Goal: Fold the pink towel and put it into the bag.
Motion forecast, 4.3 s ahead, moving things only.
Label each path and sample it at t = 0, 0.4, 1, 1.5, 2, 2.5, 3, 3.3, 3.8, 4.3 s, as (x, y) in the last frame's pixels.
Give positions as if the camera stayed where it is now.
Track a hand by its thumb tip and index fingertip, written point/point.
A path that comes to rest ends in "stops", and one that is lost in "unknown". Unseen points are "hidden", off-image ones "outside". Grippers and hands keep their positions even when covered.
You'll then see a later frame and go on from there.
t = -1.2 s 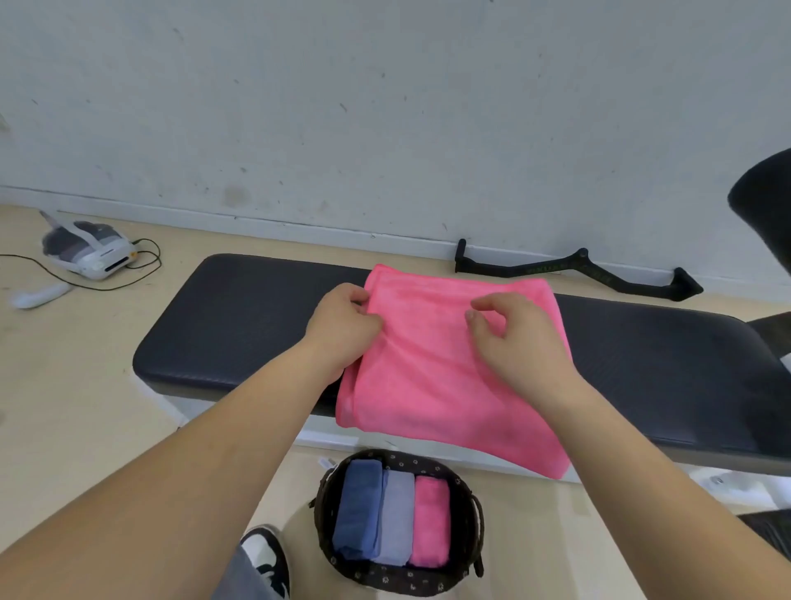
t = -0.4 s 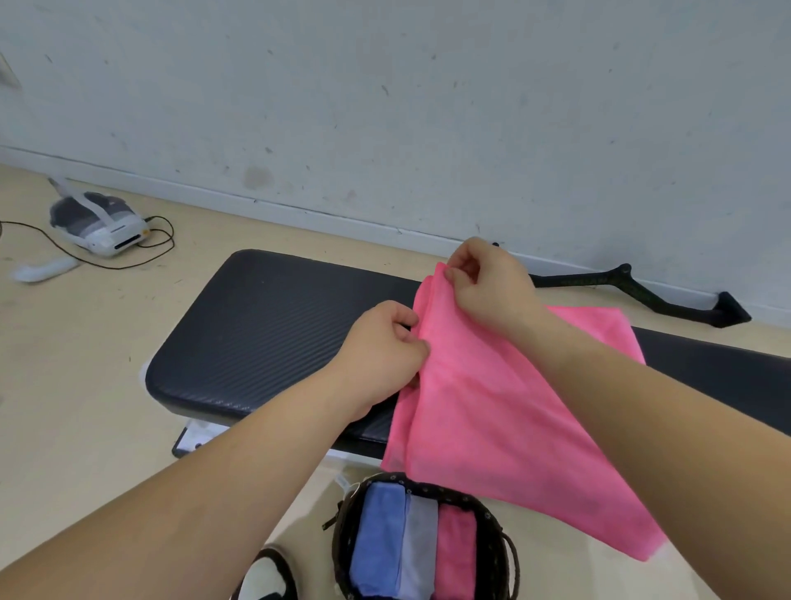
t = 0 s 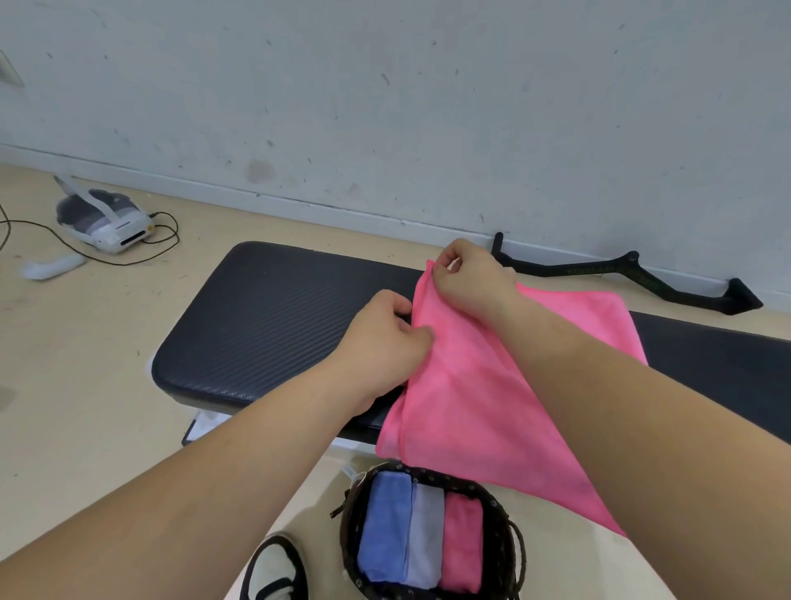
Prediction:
pink towel: (507, 390) (513, 388) (614, 421) outside (597, 441) (564, 396) (580, 402) (580, 400) (593, 392) (615, 469)
left hand: (426, 328)/(418, 310) (438, 421)/(402, 399) (518, 412)/(499, 410) (699, 480)/(592, 466) (471, 342)/(490, 330) (465, 275)/(469, 273) (503, 496)/(483, 448) (410, 469)/(481, 418) (458, 417)/(496, 369) (472, 418)/(480, 434)
right hand: (438, 264)/(439, 269) (445, 257)/(445, 266) (768, 224)/(762, 223) outside (783, 420)/(767, 417) (683, 326)/(679, 304) (597, 465)/(601, 447) (546, 535)/(564, 458) (619, 504)/(602, 457) outside

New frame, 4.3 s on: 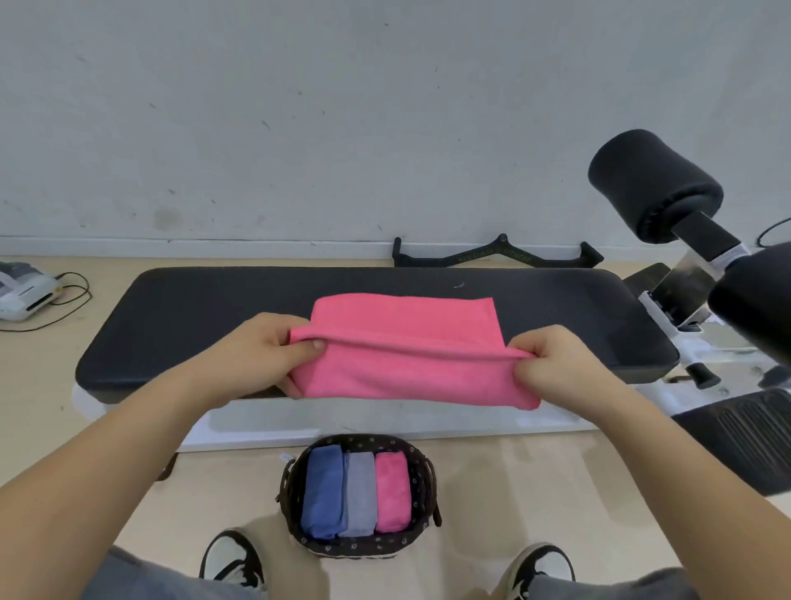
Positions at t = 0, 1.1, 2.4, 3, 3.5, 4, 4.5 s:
pink towel: (414, 351) (407, 332) (424, 341) (405, 328) (420, 326) (418, 329) (388, 441)
left hand: (320, 341)/(329, 352) (341, 316)/(314, 310) (430, 302)/(426, 291) (383, 315)/(369, 316) (427, 302)/(427, 306) (439, 332)/(398, 318) (386, 440)/(398, 422)
right hand: (540, 376)/(542, 375) (486, 300)/(498, 278) (446, 317)/(449, 333) (416, 327)/(428, 291) (406, 355)/(415, 314) (437, 333)/(436, 339) (388, 451)/(387, 461)

